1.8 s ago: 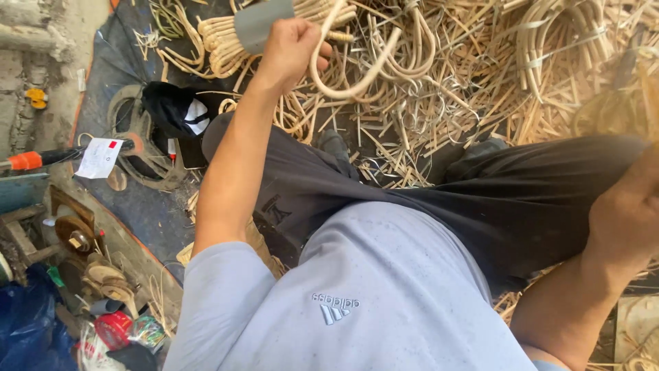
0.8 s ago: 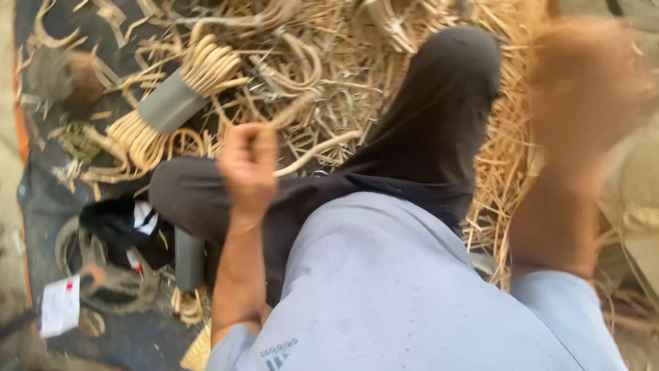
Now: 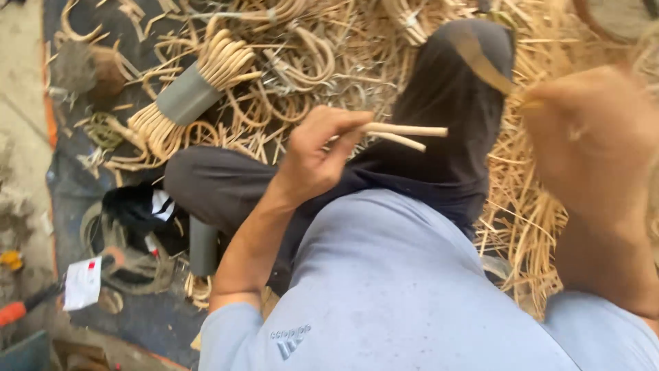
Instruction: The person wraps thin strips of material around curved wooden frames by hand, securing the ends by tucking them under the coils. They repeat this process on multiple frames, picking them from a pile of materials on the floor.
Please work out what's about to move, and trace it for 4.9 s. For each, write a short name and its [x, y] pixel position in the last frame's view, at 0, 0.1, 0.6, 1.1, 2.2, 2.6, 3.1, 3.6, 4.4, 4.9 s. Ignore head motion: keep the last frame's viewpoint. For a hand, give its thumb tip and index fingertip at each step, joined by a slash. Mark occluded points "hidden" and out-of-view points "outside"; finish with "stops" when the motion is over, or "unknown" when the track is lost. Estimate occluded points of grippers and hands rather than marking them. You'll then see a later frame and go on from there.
U-shaped rattan frame: [369, 129] [371, 121] [374, 127] [377, 135] [373, 94] [377, 96] [370, 83] [367, 75] [401, 96] [367, 88]
thin flat rattan strip: [499, 82] [462, 96] [434, 93] [411, 124] [382, 85] [395, 124] [380, 88] [376, 85] [460, 65] [449, 91]
left hand: [359, 133]/[363, 117] [367, 126]/[369, 109] [368, 136]/[365, 116] [383, 146]/[377, 94] [360, 107]/[358, 87] [369, 105]/[368, 88] [356, 91]/[361, 81] [354, 84]/[359, 75] [386, 103]/[384, 87] [359, 95]/[362, 90]
right hand: [534, 100]/[538, 98] [495, 103]/[498, 99] [461, 103]/[465, 92] [431, 133]/[417, 114] [414, 99]/[423, 90] [408, 144]/[405, 138] [402, 107]/[382, 93] [384, 95]/[372, 88] [383, 74]/[386, 67] [479, 61]/[481, 51]

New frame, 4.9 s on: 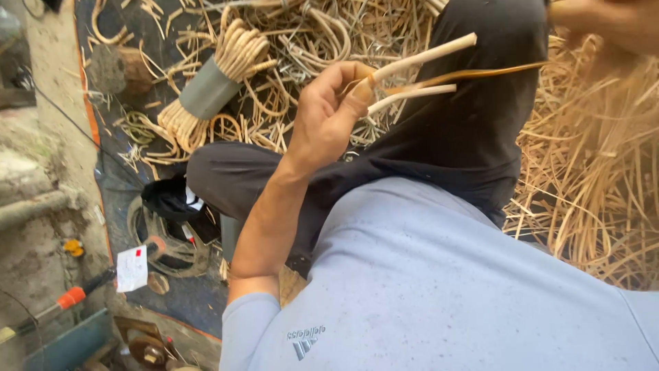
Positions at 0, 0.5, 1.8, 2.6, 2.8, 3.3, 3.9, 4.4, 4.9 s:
U-shaped rattan frame: [379, 76] [395, 85] [398, 87] [413, 116] [417, 114] [397, 92] [407, 97] [418, 118] [415, 99]
thin flat rattan strip: [474, 73] [389, 97] [454, 101] [472, 130] [510, 90] [459, 75] [453, 177] [414, 30] [453, 25]
left hand: [371, 85]/[374, 78] [382, 95]/[388, 84] [381, 101]/[385, 86] [404, 127]/[396, 119] [409, 123]/[399, 109] [381, 106]/[385, 94] [394, 107]/[406, 88] [409, 129]/[401, 111] [395, 110]/[404, 88]
right hand: [509, 35]/[513, 22] [393, 120]/[384, 108] [509, 30]/[512, 0] [403, 97]/[408, 83] [404, 93]/[413, 105] [522, 39]/[529, 6] [415, 120]/[408, 114] [404, 92]/[417, 97] [508, 60]/[507, 58]

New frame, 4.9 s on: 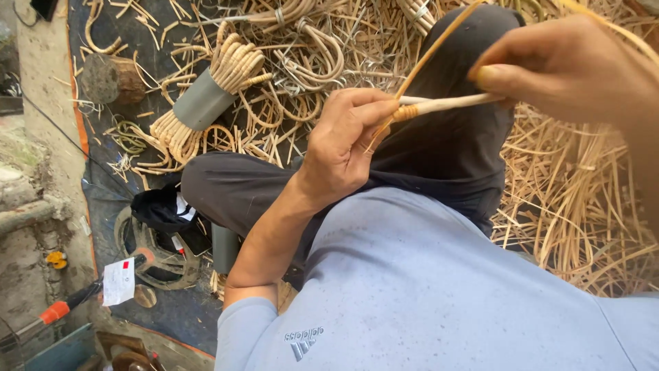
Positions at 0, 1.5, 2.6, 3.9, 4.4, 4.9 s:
U-shaped rattan frame: [402, 113] [413, 129] [398, 111] [423, 123] [389, 103] [399, 125]
thin flat rattan strip: [438, 43] [415, 39] [416, 200] [475, 83] [468, 155] [447, 166]
left hand: [383, 123]/[392, 103] [401, 133]/[403, 117] [391, 119]/[404, 101] [406, 129]/[413, 110] [381, 116]/[388, 98] [400, 136]/[411, 115]
right hand: [488, 77]/[488, 75] [394, 104]/[404, 115] [402, 139]/[394, 137] [397, 95]/[410, 106] [578, 40]/[572, 38] [412, 124]/[406, 120]

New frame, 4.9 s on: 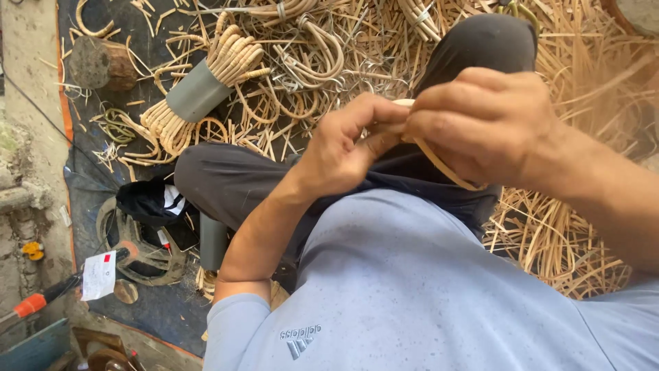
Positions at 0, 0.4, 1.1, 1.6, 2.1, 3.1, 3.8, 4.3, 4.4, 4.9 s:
U-shaped rattan frame: [396, 126] [418, 120] [396, 91] [395, 101] [413, 125] [394, 94] [420, 121] [403, 94] [405, 92] [409, 116]
thin flat rattan strip: [443, 167] [468, 112] [483, 106] [427, 153] [490, 147] [445, 125] [517, 47] [474, 98] [474, 112] [466, 177]
left hand: [396, 136]/[408, 116] [411, 131]/[408, 116] [381, 103]/[386, 91] [387, 111]/[396, 93] [417, 135]/[408, 115] [386, 105]/[394, 88] [414, 130]/[412, 107] [394, 104]/[402, 88] [395, 102]/[406, 85] [416, 123]/[420, 113]
right hand: [410, 124]/[405, 120] [416, 109]/[421, 98] [536, 34]/[539, 22] [409, 128]/[401, 122] [413, 97]/[421, 84] [470, 100]/[454, 92] [417, 90]/[419, 85] [515, 47]/[513, 29] [506, 55]/[501, 35] [435, 118]/[422, 104]

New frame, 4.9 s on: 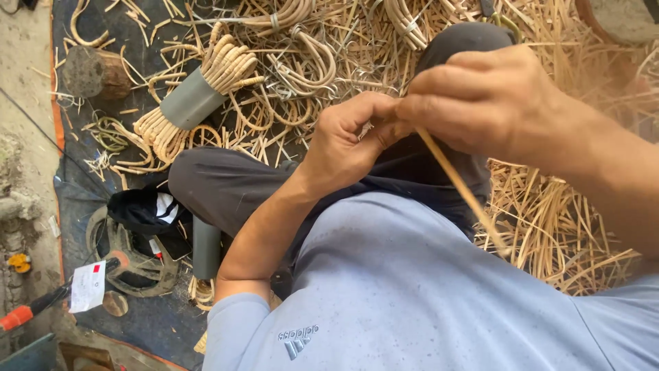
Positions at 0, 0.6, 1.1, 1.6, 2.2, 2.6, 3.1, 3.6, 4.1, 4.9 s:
U-shaped rattan frame: [397, 121] [416, 118] [406, 98] [407, 110] [418, 112] [404, 93] [403, 95] [426, 121] [431, 130] [414, 105]
thin flat rattan strip: [453, 177] [426, 34] [413, 107] [442, 207] [401, 37] [442, 87] [430, 180] [415, 47] [410, 48] [423, 174]
left hand: [404, 128]/[408, 118] [403, 128]/[407, 112] [393, 107]/[401, 93] [399, 117]/[410, 102] [408, 123]/[406, 98] [390, 106]/[394, 92] [389, 107]/[394, 94] [418, 132]/[421, 113] [417, 132]/[416, 117] [398, 121]/[403, 109]
right hand: [422, 122]/[409, 109] [406, 86]/[424, 87] [407, 121]/[399, 120] [409, 129]/[408, 119] [408, 86]/[411, 95] [449, 97]/[462, 87] [453, 188]/[461, 179] [417, 110]/[424, 94] [419, 102]/[429, 111] [406, 142]/[398, 135]

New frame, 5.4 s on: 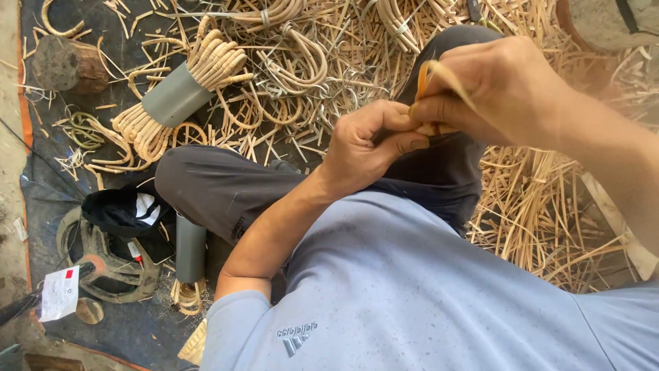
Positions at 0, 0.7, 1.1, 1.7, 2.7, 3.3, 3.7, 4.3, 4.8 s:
U-shaped rattan frame: [426, 129] [421, 109] [375, 125] [329, 147] [349, 161] [357, 155] [344, 137] [350, 142] [361, 155]
thin flat rattan strip: [438, 70] [400, 66] [370, 154] [326, 165] [328, 108] [337, 105] [347, 148] [393, 208] [352, 99]
left hand: [420, 141]/[418, 125] [411, 114]/[411, 99] [356, 141]/[362, 131] [319, 157]/[322, 153] [338, 170]/[333, 164] [345, 160]/[341, 150] [333, 147]/[334, 143] [341, 150]/[341, 148] [353, 162]/[350, 157]
right hand: [419, 116]/[426, 105] [415, 64]/[436, 61] [400, 116]/[402, 104] [332, 176]/[327, 175] [330, 149]/[346, 148] [339, 143]/[356, 150] [365, 147]/[367, 140] [359, 157]/[361, 148] [352, 140]/[358, 136]

